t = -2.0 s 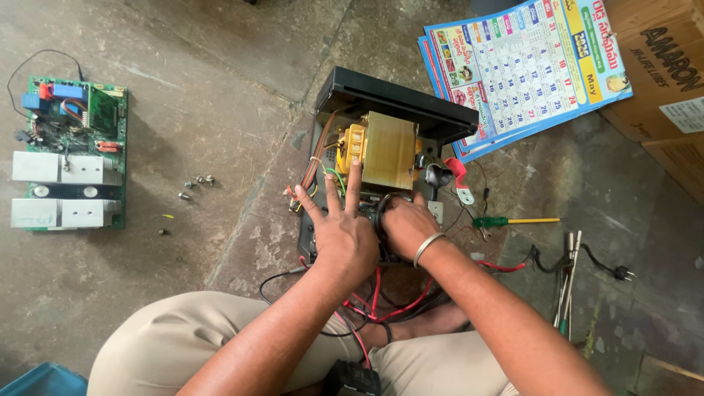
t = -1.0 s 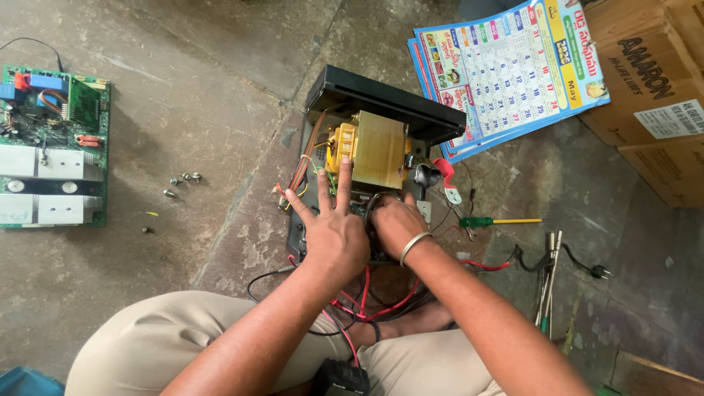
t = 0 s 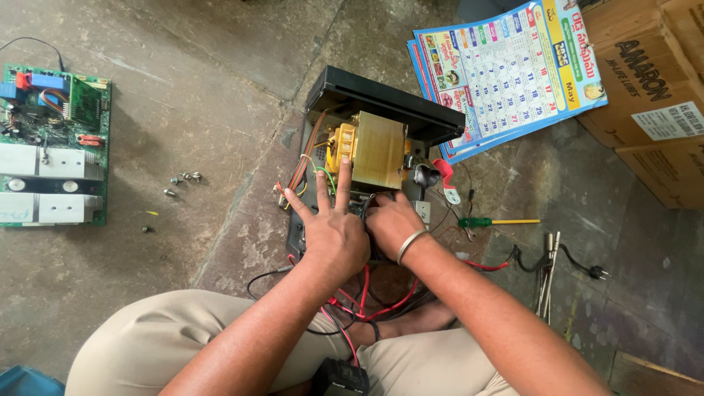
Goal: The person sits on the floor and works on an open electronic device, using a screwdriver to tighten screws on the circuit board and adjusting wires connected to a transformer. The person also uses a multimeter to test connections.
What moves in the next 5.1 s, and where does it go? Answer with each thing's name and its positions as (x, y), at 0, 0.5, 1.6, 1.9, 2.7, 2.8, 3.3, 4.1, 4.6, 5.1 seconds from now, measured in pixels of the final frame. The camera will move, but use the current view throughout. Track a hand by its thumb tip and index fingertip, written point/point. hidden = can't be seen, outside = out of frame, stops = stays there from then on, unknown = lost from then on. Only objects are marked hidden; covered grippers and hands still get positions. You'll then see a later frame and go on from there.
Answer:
left hand: (356, 233)/(345, 229) (355, 234)/(344, 226) (369, 233)/(362, 214) (373, 219)/(362, 200) (358, 227)/(355, 218) (355, 232)/(350, 217) (353, 222)/(353, 213) (345, 222)/(340, 219) (347, 226)/(344, 221) (348, 226)/(339, 216)
right hand: (379, 228)/(376, 230) (378, 228)/(375, 227) (479, 289)/(483, 281) (467, 281)/(470, 276) (421, 213)/(417, 202) (409, 211)/(406, 200) (377, 217)/(374, 209) (371, 213)/(362, 209) (369, 213)/(362, 210) (365, 218)/(361, 212)

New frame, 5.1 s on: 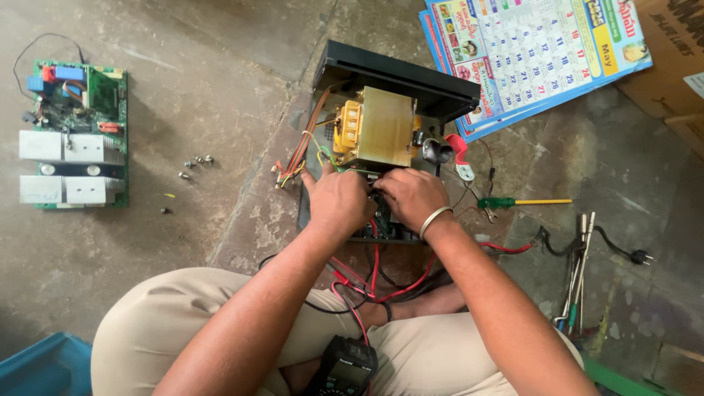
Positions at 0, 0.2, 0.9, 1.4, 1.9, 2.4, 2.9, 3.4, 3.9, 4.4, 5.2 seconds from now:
screwdriver with green handle and yellow shaft: (525, 202) (525, 202) (525, 202) (525, 202) (525, 202) (525, 202) (525, 202) (536, 202) (654, 207) (491, 195) (486, 190)
left hand: (366, 200)/(357, 191) (367, 202)/(356, 192) (367, 203)/(359, 194) (369, 204)/(359, 195) (363, 198)/(355, 197) (362, 199)/(355, 196) (363, 208)/(365, 197) (365, 206)/(369, 192) stops
right hand: (384, 193)/(379, 186) (384, 192)/(378, 186) (388, 190)/(381, 192) (385, 191)/(382, 192) (385, 193)/(382, 194) (384, 193)/(381, 196) (510, 196)/(510, 192) (527, 206)/(537, 194) outside (492, 202)/(597, 165) (502, 203)/(566, 171)

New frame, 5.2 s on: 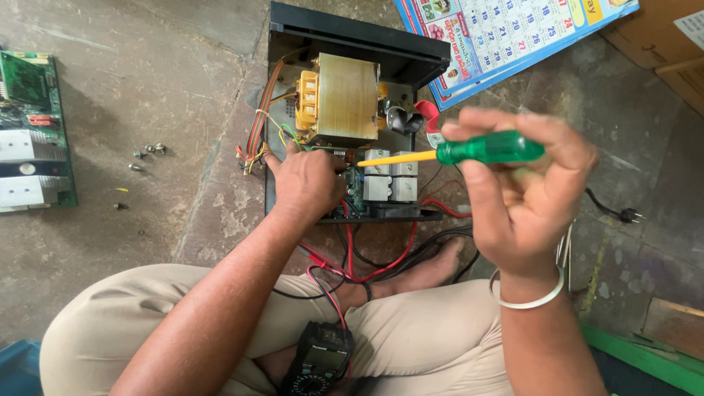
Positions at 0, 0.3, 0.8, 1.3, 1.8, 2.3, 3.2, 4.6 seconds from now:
screwdriver with green handle and yellow shaft: (449, 153) (475, 142) (477, 132) (469, 111) (467, 111) (441, 116) (464, 120) (535, 121)
left hand: (335, 182)/(343, 167) (330, 178)/(341, 170) (328, 183)/(330, 179) (382, 155)/(381, 143) (380, 155)/(387, 138) (378, 153)/(373, 140) (372, 162)/(378, 147) outside/(560, 381)
right hand: (462, 165)/(530, 122) (473, 161)/(508, 106) (493, 150)/(532, 77) (442, 135)/(479, 58) (406, 140)/(395, 123) (379, 140)/(382, 121) (398, 146)/(394, 134) (399, 90)/(407, 85)

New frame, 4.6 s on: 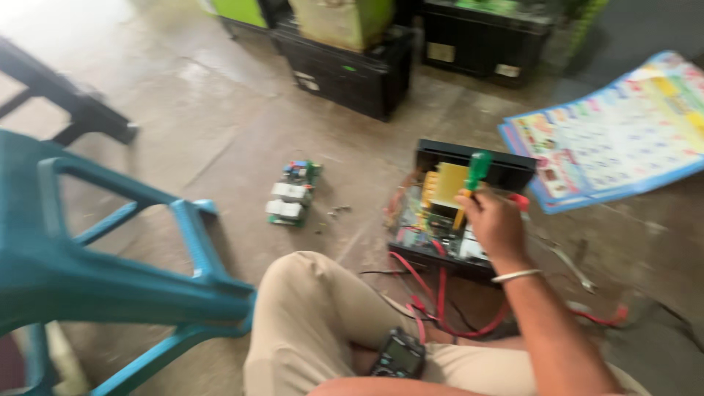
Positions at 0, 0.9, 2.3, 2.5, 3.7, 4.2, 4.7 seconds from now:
screwdriver with green handle and yellow shaft: (471, 187) (482, 223) (481, 234) (484, 234) (464, 227) (459, 221) (465, 227)
left hand: outside (509, 330)/(514, 332) (443, 246)/(447, 242) (443, 246)/(445, 242) (444, 247)/(448, 240) (443, 243)/(448, 237) (440, 249)/(447, 244)
right hand: (458, 197)/(467, 197) (466, 226)/(466, 220) (451, 231)/(452, 226) (453, 233)/(454, 228) (442, 230)/(444, 217) (439, 228)/(439, 216) (435, 231)/(438, 221)

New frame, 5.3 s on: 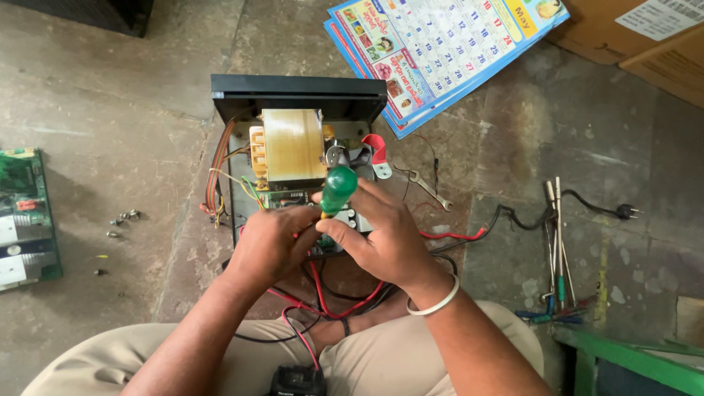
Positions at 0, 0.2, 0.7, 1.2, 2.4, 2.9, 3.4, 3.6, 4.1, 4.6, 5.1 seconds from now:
screwdriver with green handle and yellow shaft: (334, 196) (344, 213) (359, 220) (362, 225) (330, 242) (314, 243) (333, 238) (333, 236) (341, 230) (342, 235) (333, 219)
left hand: (320, 231)/(318, 220) (321, 237)/(317, 221) (323, 242)/(325, 228) (329, 243)/(337, 223) (264, 168)/(266, 155) (271, 172)/(274, 155) (275, 170)/(276, 151) (281, 170)/(283, 155) (290, 171)/(294, 157) (303, 180)/(313, 170) (310, 223)/(320, 209)
right hand: (321, 227)/(328, 206) (318, 231)/(326, 210) (320, 235)/(316, 222) (334, 241)/(346, 206) (380, 187)/(366, 203) (369, 216)/(370, 253) (388, 221)/(405, 247) (384, 220)/(405, 247) (388, 212)/(406, 243) (400, 192)/(392, 234) (349, 228)/(348, 241)

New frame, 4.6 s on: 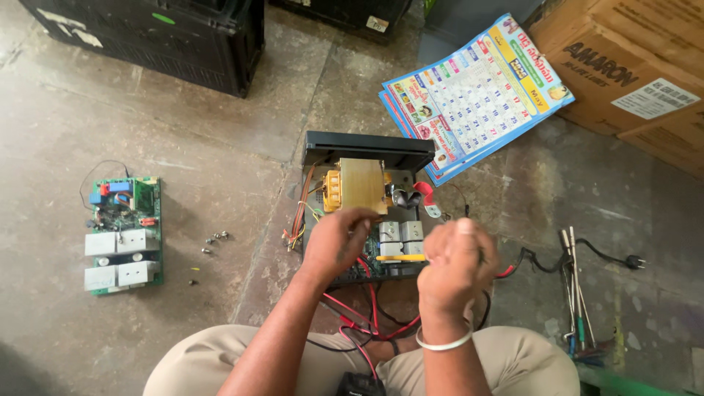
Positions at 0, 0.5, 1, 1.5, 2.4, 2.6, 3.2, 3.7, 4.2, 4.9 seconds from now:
screwdriver with green handle and yellow shaft: (419, 259) (408, 248) (393, 243) (392, 240) (378, 230) (402, 223) (402, 228) (406, 220) (418, 220) (403, 222)
left hand: (367, 222)/(373, 214) (376, 255)/(383, 245) (371, 247)/(376, 239) (369, 247)/(375, 237) (351, 230)/(352, 224) (344, 225)/(346, 219) (339, 223)/(339, 219) (344, 263)/(346, 261) (343, 258)/(354, 249) (342, 258)/(352, 249)
right hand: (466, 227)/(457, 258) (449, 244)/(435, 259) (412, 230)/(410, 247) (412, 222)/(405, 226) (427, 219)/(409, 235) (459, 181)/(428, 202) (464, 184)/(442, 216) (459, 176)/(450, 216) (466, 177)/(458, 215) (442, 197)/(447, 228)

